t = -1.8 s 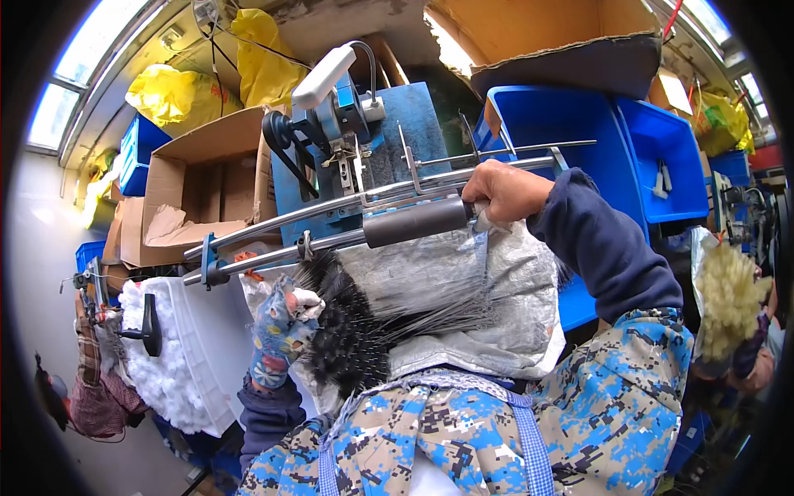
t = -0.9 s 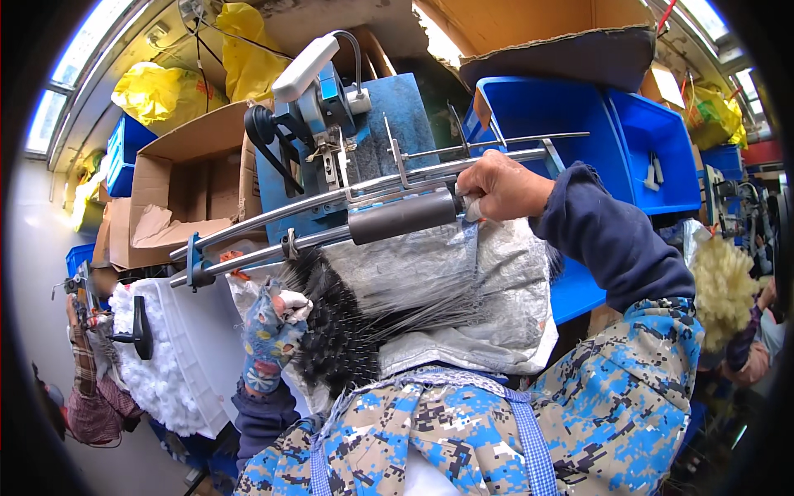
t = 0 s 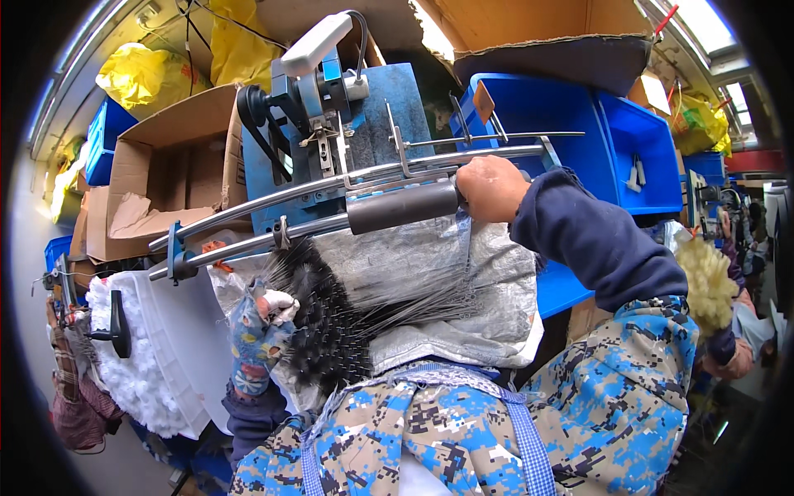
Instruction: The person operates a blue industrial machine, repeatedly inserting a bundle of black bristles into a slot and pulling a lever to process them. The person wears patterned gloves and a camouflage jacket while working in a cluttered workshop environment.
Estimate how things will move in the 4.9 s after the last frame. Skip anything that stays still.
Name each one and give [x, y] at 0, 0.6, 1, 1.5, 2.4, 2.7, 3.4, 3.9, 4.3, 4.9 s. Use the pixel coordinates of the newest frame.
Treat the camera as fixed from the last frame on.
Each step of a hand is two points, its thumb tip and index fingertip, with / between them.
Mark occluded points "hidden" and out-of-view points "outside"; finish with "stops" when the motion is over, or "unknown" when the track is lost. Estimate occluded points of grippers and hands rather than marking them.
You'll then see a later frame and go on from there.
sliding carriage with gray foam grip: [402, 206] [402, 206] [402, 206] [402, 206] [400, 209] [399, 210] [395, 209] [367, 217] [402, 208] [402, 208]
black stop collar with knob: [496, 192] [522, 184] stops
black bristle brush on wire stem: hidden hidden hidden [289, 281] [404, 102] [407, 105] [406, 99] [379, 104] [404, 104] [399, 159]
black bristle brush on wire stem: hidden hidden hidden hidden hidden hidden hidden hidden [247, 271] [268, 273]
left hand: [288, 309]/[286, 301] [277, 314]/[275, 307] [284, 311]/[282, 302] [297, 307]/[294, 300] [279, 315]/[280, 299] [284, 317]/[285, 299] [295, 310]/[289, 299] [281, 311]/[277, 298] [253, 290]/[249, 280] [282, 287]/[278, 268]
right hand: [473, 203]/[471, 194] [470, 182]/[472, 183] [467, 207]/[468, 195] [386, 287]/[379, 250] [372, 115]/[369, 109] [372, 114]/[364, 108] [378, 152]/[391, 115] [353, 158]/[368, 113] [426, 117]/[423, 116] [387, 178]/[367, 180]

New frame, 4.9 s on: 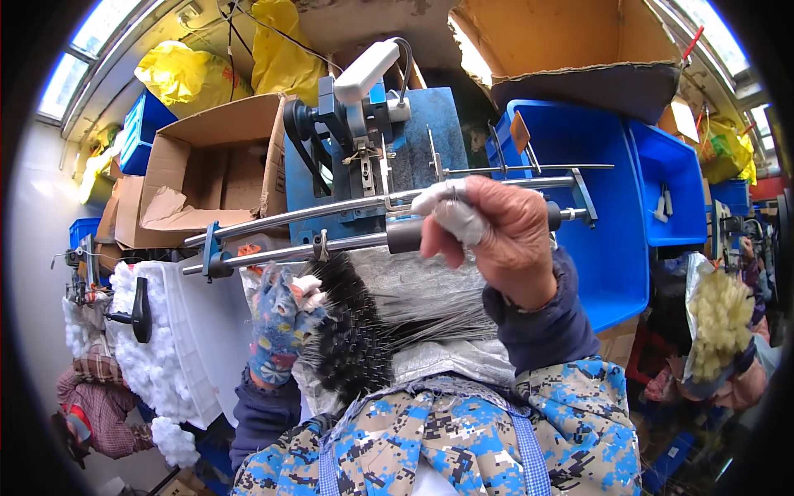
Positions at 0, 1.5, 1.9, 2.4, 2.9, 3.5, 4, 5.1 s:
sliding carriage with gray foam grip: [416, 236] [437, 231] [427, 231] [414, 234] [438, 230] stops
black bristle brush on wire stem: [304, 280] [453, 125] [445, 125] [430, 128] [454, 133] [425, 292] hidden hidden
black bristle brush on wire stem: hidden hidden hidden hidden [280, 272] [308, 277] [406, 268] [454, 130]
left hand: [316, 295]/[314, 277] [310, 310]/[312, 293] [329, 310]/[327, 289] [313, 304]/[313, 291] [298, 303]/[295, 288] [304, 306]/[305, 297] [323, 314]/[323, 305] [318, 312]/[319, 304]
right hand: [432, 207]/[413, 206] [413, 144]/[419, 125] [413, 173]/[431, 133] [403, 179]/[419, 138] [490, 163]/[479, 154] [437, 304]/[424, 286] [443, 243]/[425, 233] [416, 142]/[414, 136]

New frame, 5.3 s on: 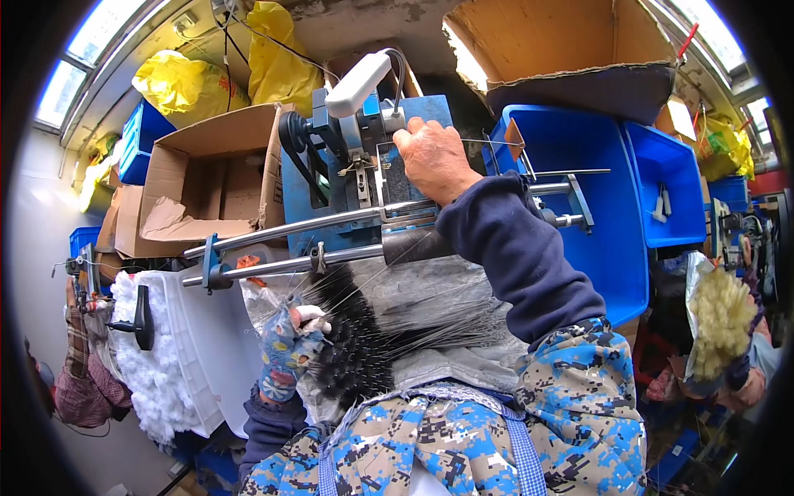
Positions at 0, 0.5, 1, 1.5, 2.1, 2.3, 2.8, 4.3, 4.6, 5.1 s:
sliding carriage with gray foam grip: [429, 243] [432, 242] [409, 245] [426, 244] [435, 241] [435, 241] [435, 241] [430, 241] [389, 249] [432, 241]
black bristle brush on wire stem: [449, 139] [444, 135] [424, 137] [434, 137] hidden hidden hidden hidden hidden hidden
black bristle brush on wire stem: [366, 280] [360, 285] [371, 286] [341, 296] [295, 290] [379, 290] [447, 137] [442, 135] [406, 140] [440, 136]
left hand: [318, 320]/[319, 313] [314, 325]/[315, 317] [321, 323]/[322, 316] [311, 324]/[311, 318] [280, 322]/[279, 314] [326, 321]/[329, 314] [289, 293]/[284, 281] [324, 318]/[326, 307] [315, 323]/[317, 313] [315, 317]/[315, 309]
right hand: [409, 151]/[406, 145] [416, 168]/[427, 136] [394, 187]/[413, 143] [413, 187]/[426, 148] [460, 263]/[450, 246] [410, 268]/[382, 254] [408, 150]/[407, 145] [414, 187]/[430, 145] [371, 188]/[392, 145] [438, 163]/[445, 136]

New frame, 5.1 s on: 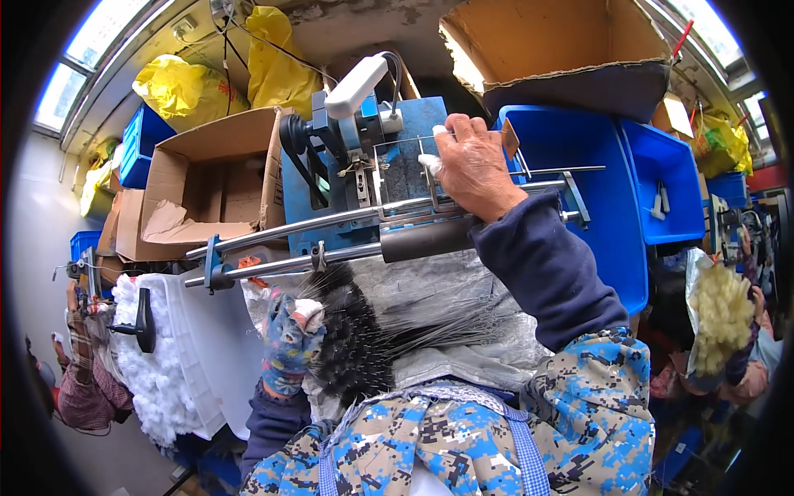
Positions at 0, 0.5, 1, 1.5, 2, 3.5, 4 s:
sliding carriage with gray foam grip: [432, 239] [430, 240] [430, 240] [430, 240] [430, 240] [388, 243] [431, 239]
black bristle brush on wire stem: [438, 136] [405, 296] hidden hidden hidden hidden hidden
black bristle brush on wire stem: hidden [297, 304] [332, 300] [448, 146] [445, 137] [404, 139] [449, 134]
left hand: [316, 315]/[316, 306] [311, 314]/[306, 307] [339, 313]/[339, 301] [308, 319]/[302, 301] [306, 326]/[308, 309] [315, 318]/[317, 306] [317, 311]/[313, 297]
right hand: [437, 163]/[443, 136] [436, 274]/[425, 264] [354, 312]/[338, 288] [411, 145]/[404, 138] [411, 151]/[409, 145] [375, 190]/[390, 146] [456, 148]/[452, 142]

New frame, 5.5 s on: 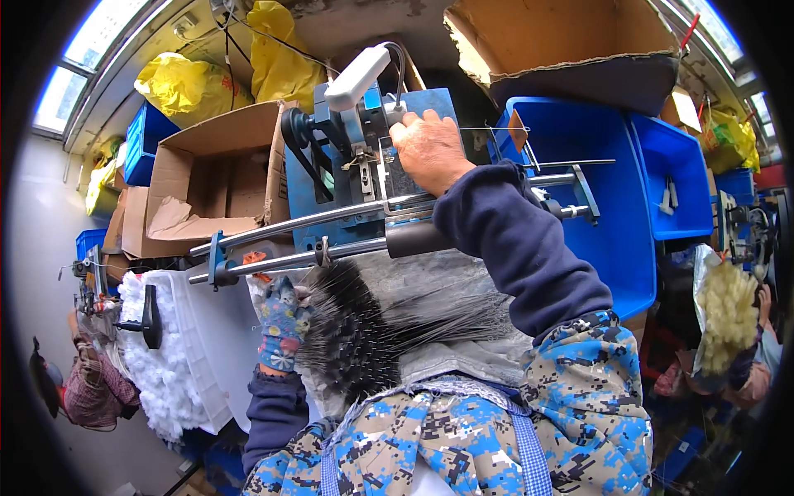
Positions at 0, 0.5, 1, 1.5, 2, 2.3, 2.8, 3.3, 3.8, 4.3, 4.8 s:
sliding carriage with gray foam grip: [431, 236] [431, 236] [430, 237] [400, 242] [438, 234] stops
black bristle brush on wire stem: [448, 129] [450, 126] [440, 128] [415, 130] [458, 129] [417, 292] hidden hidden hidden hidden hidden
black bristle brush on wire stem: hidden hidden hidden hidden hidden hidden [312, 295] [354, 290] [372, 277] [459, 136] [449, 132]
left hand: [305, 302]/[299, 284] [307, 304]/[306, 294] [323, 308]/[325, 296] [313, 320]/[311, 308] [301, 327]/[298, 314] [298, 320]/[293, 313] [309, 307]/[303, 302] [341, 306]/[340, 291] [354, 299]/[351, 286] [320, 313]/[316, 298] [318, 312]/[317, 296]
right hand: [407, 145]/[404, 139] [407, 141]/[409, 133] [414, 177]/[428, 135] [389, 182]/[404, 139] [469, 142]/[463, 137] [451, 294]/[433, 277] [439, 312]/[435, 305] [384, 316]/[371, 292] [391, 264]/[371, 258] [410, 143]/[409, 140] [409, 142]/[403, 139]

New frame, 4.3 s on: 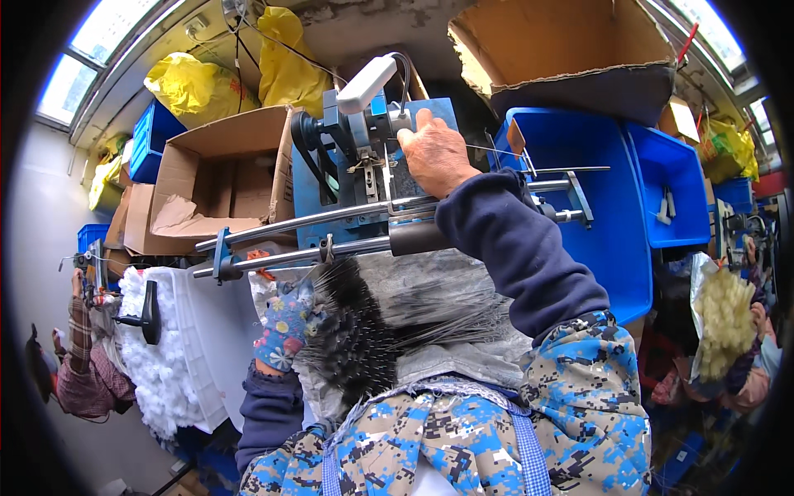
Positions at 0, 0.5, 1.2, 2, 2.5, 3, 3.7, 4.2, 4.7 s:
sliding carriage with gray foam grip: [434, 236] [434, 236] [433, 236] [392, 241] [435, 237] hidden hidden [440, 232] [433, 238]
black bristle brush on wire stem: [457, 144] [448, 140] [441, 138] [411, 141] [444, 137] [438, 137] [415, 139] [446, 165] [483, 200]
black bristle brush on wire stem: hidden hidden hidden [306, 282] [312, 282] [571, 134] [510, 122] [520, 122] [268, 269]
left hand: [320, 313]/[317, 299] [319, 311]/[318, 296] [310, 314]/[300, 296] [311, 300]/[308, 291] [312, 300]/[311, 293] [546, 135]/[542, 120] [539, 119]/[527, 114] [472, 139]/[466, 134] [272, 292]/[276, 284]
right hand: [410, 150]/[409, 147] [409, 149]/[404, 146] [418, 179]/[430, 138] [382, 190]/[398, 147] [420, 183]/[435, 143] [424, 186]/[434, 154] [413, 200]/[419, 168] [434, 181]/[438, 154] [491, 213]/[484, 211]

